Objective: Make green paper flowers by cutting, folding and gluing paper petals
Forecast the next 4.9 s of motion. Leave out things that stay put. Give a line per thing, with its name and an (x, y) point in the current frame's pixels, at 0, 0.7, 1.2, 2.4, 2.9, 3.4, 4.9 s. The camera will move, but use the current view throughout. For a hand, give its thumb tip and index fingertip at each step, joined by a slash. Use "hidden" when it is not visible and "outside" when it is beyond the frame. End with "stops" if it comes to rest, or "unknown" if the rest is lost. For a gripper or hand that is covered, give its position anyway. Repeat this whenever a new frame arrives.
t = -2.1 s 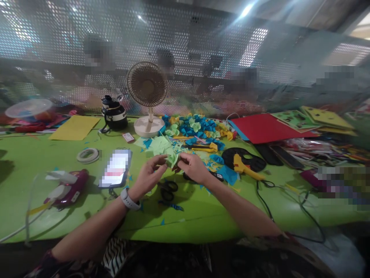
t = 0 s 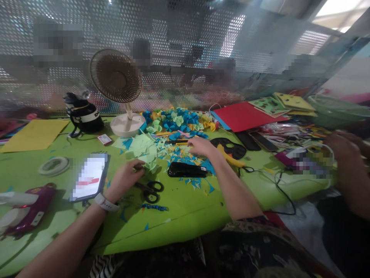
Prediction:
black-handled scissors: (149, 189) (149, 189) (147, 194) (158, 195) (158, 194) (160, 198) (155, 175)
small light green paper piece: hidden hidden hidden hidden hidden (141, 142) (129, 159)
left hand: (145, 170)/(146, 165) (146, 150)/(146, 148) (153, 153)/(151, 150) (154, 154)/(154, 149) (154, 154)/(153, 152) (149, 147)/(144, 138) (137, 164)/(135, 166)
right hand: (190, 151)/(188, 147) (178, 149)/(178, 148) (157, 205)/(154, 194) (172, 200)/(168, 194) (172, 201)/(168, 194) (173, 199)/(170, 193) (149, 188)/(160, 179)

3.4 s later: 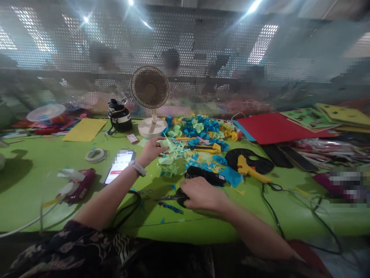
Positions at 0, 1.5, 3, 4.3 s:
black-handled scissors: (176, 197) (179, 175) stops
small light green paper piece: (164, 144) (154, 157) stops
left hand: (170, 149)/(166, 141) (160, 162)/(158, 164) (162, 164)/(160, 168) (158, 158)/(156, 165)
right hand: (188, 201)/(185, 195) (169, 185)/(178, 179) (167, 185)/(179, 181) (167, 185)/(181, 180)

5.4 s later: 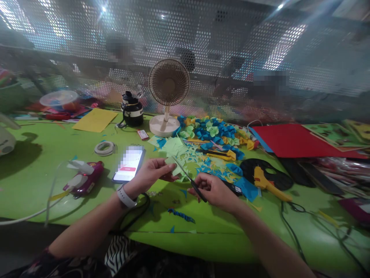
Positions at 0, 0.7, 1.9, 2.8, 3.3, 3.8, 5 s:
black-handled scissors: (193, 182) (193, 184) (194, 183) (203, 156) (203, 159) stops
small light green paper piece: (172, 163) (172, 164) (172, 171) (163, 168) hidden hidden hidden
thin light green paper strip: hidden hidden (174, 163) (169, 161) (174, 166) (175, 167) (180, 170)
left hand: (178, 165)/(172, 171) (177, 166)/(178, 159) (171, 164)/(177, 158) (167, 160)/(168, 157) (172, 162)/(172, 158) (173, 161)/(173, 159) (174, 172)/(180, 168)
right hand: (185, 194)/(197, 190) (185, 194)/(196, 191) (184, 187)/(194, 191) (206, 161)/(210, 163) (178, 171)/(182, 170) (177, 172)/(178, 173) (182, 173)/(181, 174)

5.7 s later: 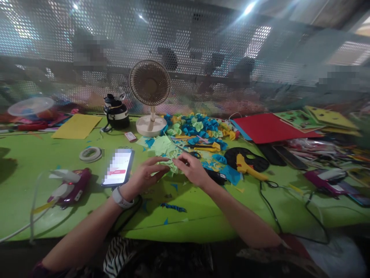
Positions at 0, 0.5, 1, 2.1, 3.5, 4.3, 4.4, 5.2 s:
thin light green paper strip: (171, 164) (169, 168) (169, 166) (172, 170) (132, 138) (142, 146) (145, 148) (163, 169)
black stapler: (214, 177) (214, 177) (214, 177) (214, 177) (214, 177) (199, 173) (196, 174) (208, 176)
left hand: (165, 171)/(170, 170) (166, 173)/(172, 173) (170, 176)/(172, 176) (169, 173)/(169, 174) (134, 142)/(134, 143) (140, 145)/(139, 146) (143, 146)/(143, 147) (161, 169)/(164, 168)
right hand: (171, 160)/(176, 166) (168, 168)/(171, 168) (169, 163)/(172, 165) (183, 155)/(182, 155) (192, 151)/(193, 151) (205, 177)/(203, 171) (202, 176)/(200, 169) (187, 169)/(185, 168)

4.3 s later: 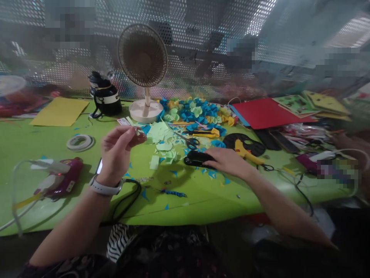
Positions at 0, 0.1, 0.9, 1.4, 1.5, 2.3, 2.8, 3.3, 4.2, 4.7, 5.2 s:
thin light green paper strip: (138, 130) (141, 133) (162, 157) (167, 163) (167, 163) (172, 152) (170, 152) (171, 153) (171, 154) (167, 152) (167, 154)
black stapler: (201, 159) (198, 160) (212, 162) stops
small blue quilling tool: hidden hidden (195, 150) (179, 161) (179, 160) (188, 149) hidden hidden hidden (181, 155) (179, 160)
left hand: (135, 130)/(135, 131) (139, 131)/(139, 132) (160, 156)/(163, 155) (162, 165)/(169, 164) (163, 164)/(169, 163) (171, 152)/(170, 154) (168, 154)/(170, 151) (169, 156)/(169, 153) (170, 157)/(169, 159) (166, 151)/(162, 157) (164, 150)/(162, 154)
right hand: (205, 163)/(202, 157) (202, 162)/(199, 156) (188, 156)/(185, 155) (169, 167)/(170, 168) (169, 168)/(170, 167) (174, 148)/(174, 149) (175, 151)/(180, 160) (175, 151)/(181, 160) (174, 153)/(181, 165) (172, 156)/(170, 155) (169, 160)/(168, 165)

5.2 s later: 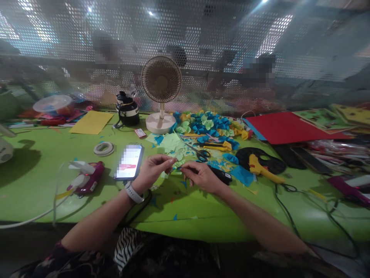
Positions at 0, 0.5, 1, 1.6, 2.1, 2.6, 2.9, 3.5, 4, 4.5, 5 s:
thin light green paper strip: (178, 164) (179, 162) (179, 164) (178, 165) (177, 163) (179, 164) (179, 164) (169, 152) (180, 165) (182, 164) (181, 168)
small blue quilling tool: (190, 171) (189, 167) (188, 169) (188, 170) (187, 169) (189, 169) (189, 169) (185, 168) (191, 167) (195, 164) (192, 173)
left hand: (176, 160)/(173, 164) (177, 162)/(175, 162) (177, 163)/(174, 163) (177, 165)/(176, 163) (177, 163)/(176, 155) (178, 164)/(176, 163) (178, 165)/(173, 165) (167, 152)/(165, 154) (177, 165)/(175, 170) (179, 165)/(175, 172) (179, 168)/(176, 173)
right hand: (180, 170)/(179, 175) (182, 167)/(177, 166) (181, 169)/(175, 165) (180, 171)/(176, 167) (180, 170)/(176, 167) (180, 169)/(175, 167) (181, 168)/(179, 166) (182, 166)/(182, 171) (182, 171)/(180, 172) (185, 167)/(183, 164) (187, 173)/(179, 170)

